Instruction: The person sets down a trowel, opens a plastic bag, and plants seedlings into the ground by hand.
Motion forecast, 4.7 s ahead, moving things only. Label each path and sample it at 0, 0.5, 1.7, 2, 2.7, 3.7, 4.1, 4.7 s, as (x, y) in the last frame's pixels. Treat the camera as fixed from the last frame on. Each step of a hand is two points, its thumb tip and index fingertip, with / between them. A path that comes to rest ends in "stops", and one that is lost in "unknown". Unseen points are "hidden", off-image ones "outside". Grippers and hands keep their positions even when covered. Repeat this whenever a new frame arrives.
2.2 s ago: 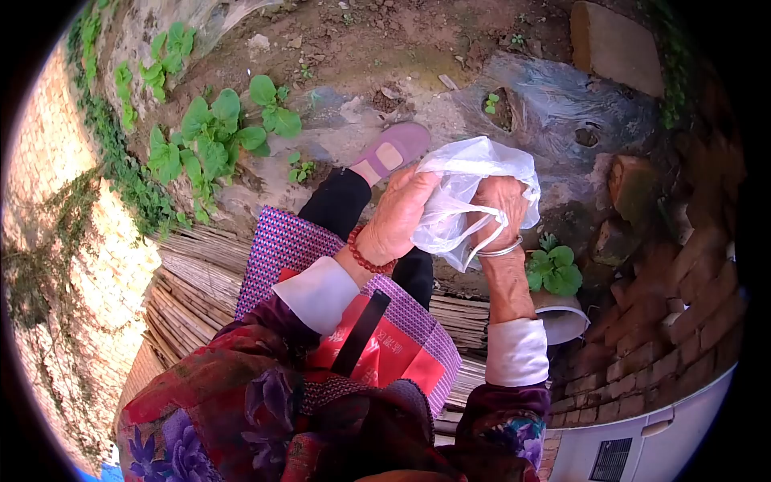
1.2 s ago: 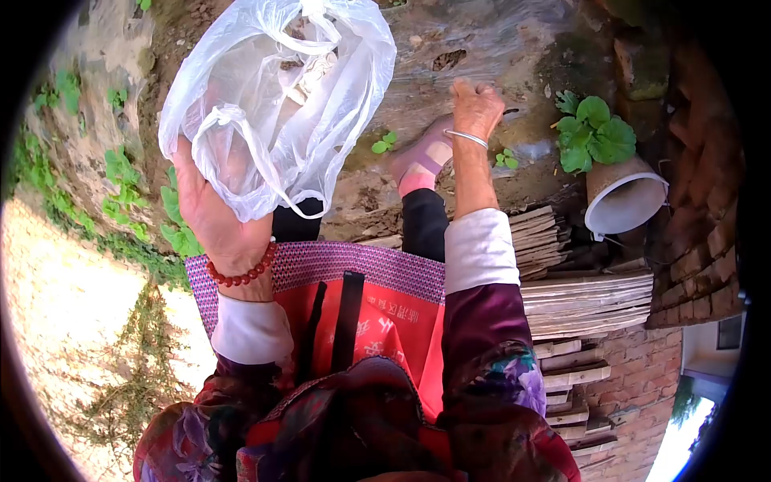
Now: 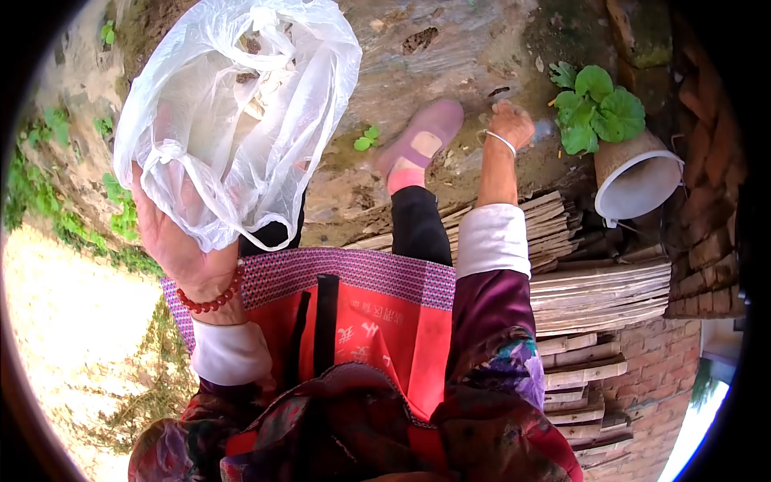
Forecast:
white plastic bag of seeds: (239, 118) (259, 129) (244, 146) (229, 152) (229, 165) (207, 112) (242, 97) (228, 108)
left hand: (158, 181)/(153, 144) (166, 162)/(199, 110) (170, 171)/(200, 122) (176, 180)/(208, 133) (163, 188)/(196, 139) (147, 166)/(184, 119) (167, 146)/(200, 107) (164, 145)/(192, 104)
right hand: (503, 101)/(501, 100) (280, 129)/(270, 106) (204, 184)/(178, 160) (253, 155)/(253, 137) (274, 142)/(284, 128) outside outside outside

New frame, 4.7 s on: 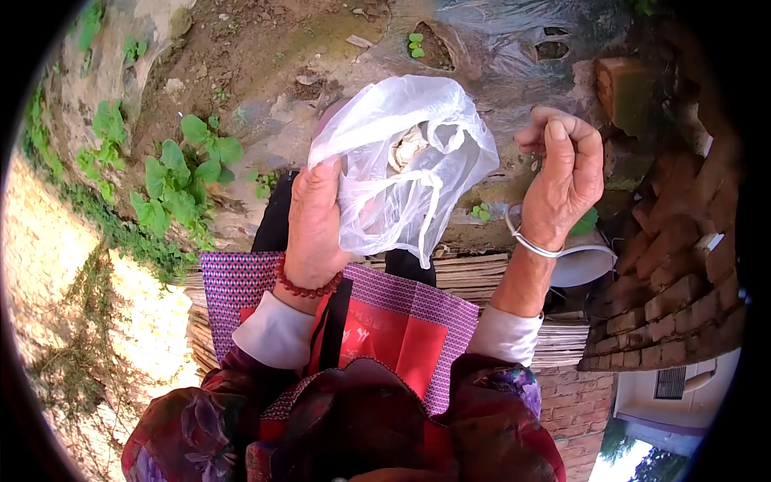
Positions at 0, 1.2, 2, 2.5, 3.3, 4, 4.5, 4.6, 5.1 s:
white plastic bag of seeds: (404, 165) (436, 230) (422, 182) (425, 189) (391, 178) (380, 179) (373, 185) (372, 186) (359, 185)
metal trowel with wooden handle: (707, 375) (707, 375) (714, 362) (564, 184) (527, 126) (529, 120) (579, 145) (571, 124) (544, 100)
left hand: (323, 154)/(354, 131) (408, 204)/(413, 167) (402, 159)/(407, 120) (404, 167)/(401, 120) (360, 156)/(366, 117) (343, 159)/(351, 121) unknown
right hand: (551, 122)/(546, 119) (488, 258)/(505, 239) (705, 362)/(702, 362) (555, 232)/(575, 218) (522, 142)/(545, 135) (529, 137)/(539, 126) (557, 194)/(575, 161) (557, 175)/(568, 142) (529, 136)/(534, 112)

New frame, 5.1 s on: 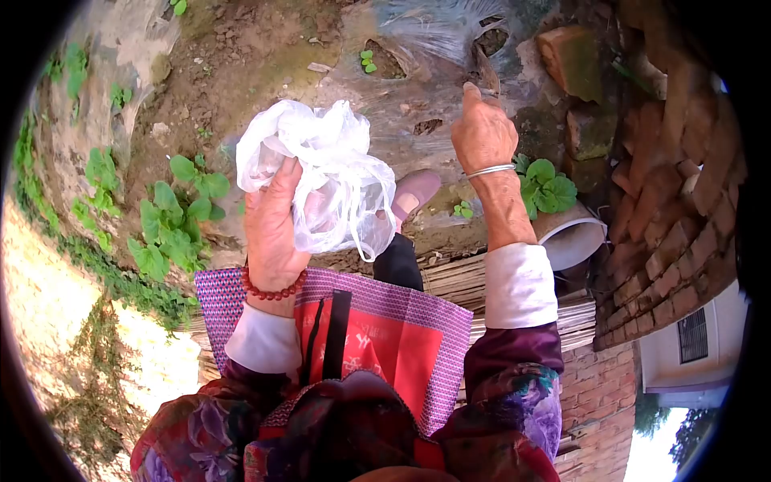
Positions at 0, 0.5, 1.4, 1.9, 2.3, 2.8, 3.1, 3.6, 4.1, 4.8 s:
white plastic bag of seeds: (319, 176) (310, 176) (336, 171) (341, 168) (344, 164) (366, 168) (346, 172) (355, 177) (326, 152) (339, 150)
metal trowel with wooden handle: (487, 82) (505, 107) (484, 129) stops
left hand: (278, 163)/(292, 134) (272, 164)/(285, 132) (295, 158)/(313, 131) (305, 162)/(334, 136) (309, 174)/(327, 142) (334, 194)/(355, 170) (316, 203)/(343, 164) (312, 201)/(335, 173) (269, 169)/(286, 140) (283, 165)/(296, 135)
right hand: (478, 117)/(479, 94) (481, 140)/(500, 105) (478, 155)/(494, 146) (371, 205)/(363, 184) (361, 179)/(355, 150) (348, 167)/(355, 128) (335, 181)/(324, 143) (341, 173)/(338, 139) (367, 143)/(365, 132) (493, 61)/(497, 74)

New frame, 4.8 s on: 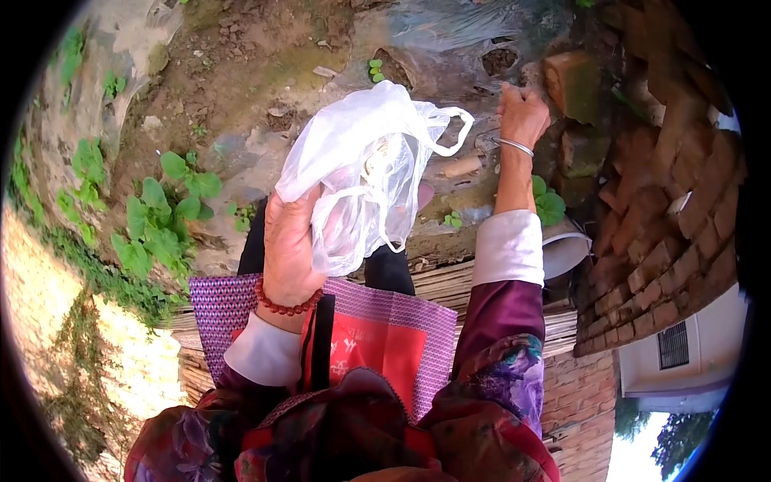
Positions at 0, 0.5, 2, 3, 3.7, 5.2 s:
white plastic bag of seeds: (361, 171) (369, 159) (295, 147) (291, 137) (386, 158) (406, 149)
metal trowel with wooden handle: (484, 153) (484, 153) (484, 153) (491, 151) (487, 238) (473, 263)
left hand: (304, 183)/(315, 150) (310, 176)/(321, 141) (221, 181)/(255, 146) (237, 179)/(246, 151) (359, 208)/(366, 186) (371, 196)/(389, 164)
right hand: (503, 84)/(505, 97) (503, 72)/(503, 73) (484, 114)/(485, 108) (464, 154)/(468, 158) (464, 239)/(463, 241) (462, 268)/(459, 266)

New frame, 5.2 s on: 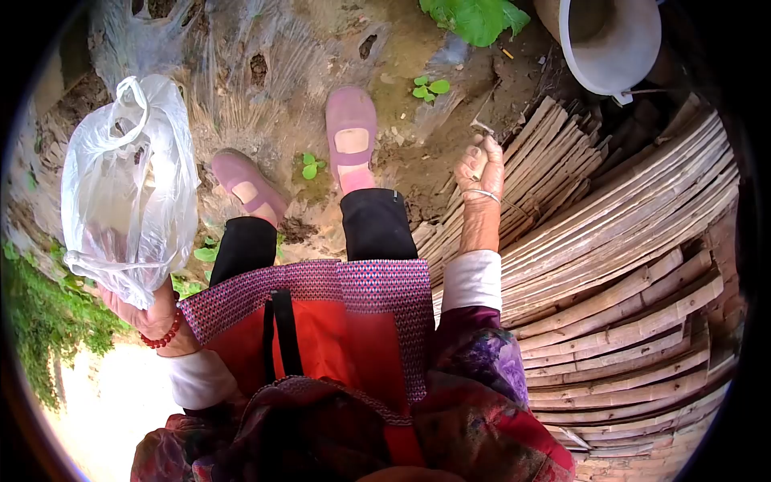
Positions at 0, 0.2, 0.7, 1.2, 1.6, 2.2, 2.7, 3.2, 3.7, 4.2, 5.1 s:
white plastic bag of seeds: (130, 190) (133, 190) (139, 188) (142, 185) (145, 186) (148, 183) (155, 182) (153, 180) (157, 184) stops
metal trowel with wooden handle: (484, 123) (504, 145) (521, 119) (486, 121) (460, 153) (472, 125) (500, 151) (507, 137) (530, 140) (505, 132) (456, 149)
left hand: (141, 246)/(112, 233) (143, 249)/(111, 234) (150, 249)/(121, 234) (151, 248)/(118, 231) (148, 245)/(121, 225) (145, 246)/(117, 224) (153, 254)/(130, 225) (157, 251)/(128, 231) (155, 247)/(125, 228) (142, 260)/(123, 236) (162, 253)/(128, 234)
right hand: (489, 139)/(484, 140) (497, 163)/(500, 165) (493, 141)/(499, 145) (476, 144)/(483, 147) (447, 172)/(453, 173) (467, 131)/(471, 134) (480, 164)/(491, 168) (484, 152)/(497, 152) (492, 154)/(505, 158) (482, 150)/(496, 149) (495, 93)/(516, 103)

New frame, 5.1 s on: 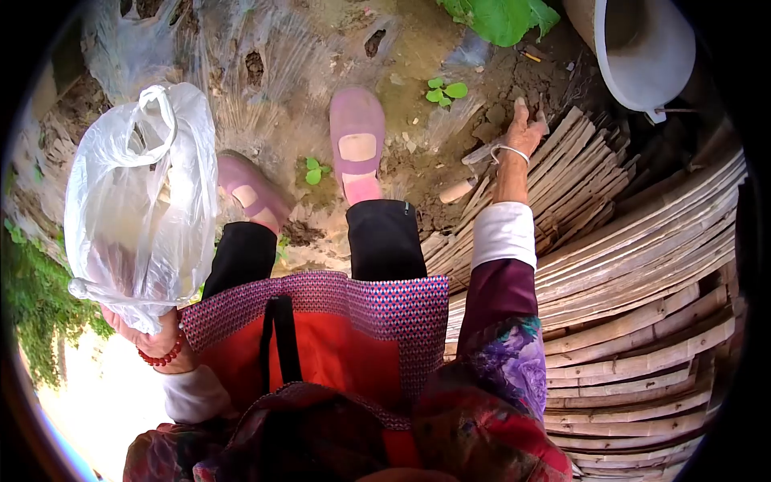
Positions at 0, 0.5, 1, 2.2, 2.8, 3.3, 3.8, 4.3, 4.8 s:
white plastic bag of seeds: (142, 205) (136, 207) (161, 209) (125, 250) (121, 274) (122, 279) (125, 277) (134, 275) (135, 276)
handful of soil: (530, 106) (535, 92) (487, 92) (293, 77) (272, 67) (248, 78) stops
left hand: (149, 270)/(114, 251) (137, 278)/(110, 256) (112, 271)/(119, 242) (113, 305)/(110, 277) (121, 317)/(112, 293) (125, 320)/(116, 298) (130, 318)/(121, 297) (141, 319)/(132, 299) (142, 321)/(133, 299)
right hand: (519, 101)/(541, 113) (529, 64)/(541, 87) (483, 72)/(488, 73) (270, 73)/(273, 69) (252, 75)/(272, 69) (231, 92)/(241, 85) (210, 90)/(208, 79) (174, 100)/(180, 86) (154, 102)/(162, 91)

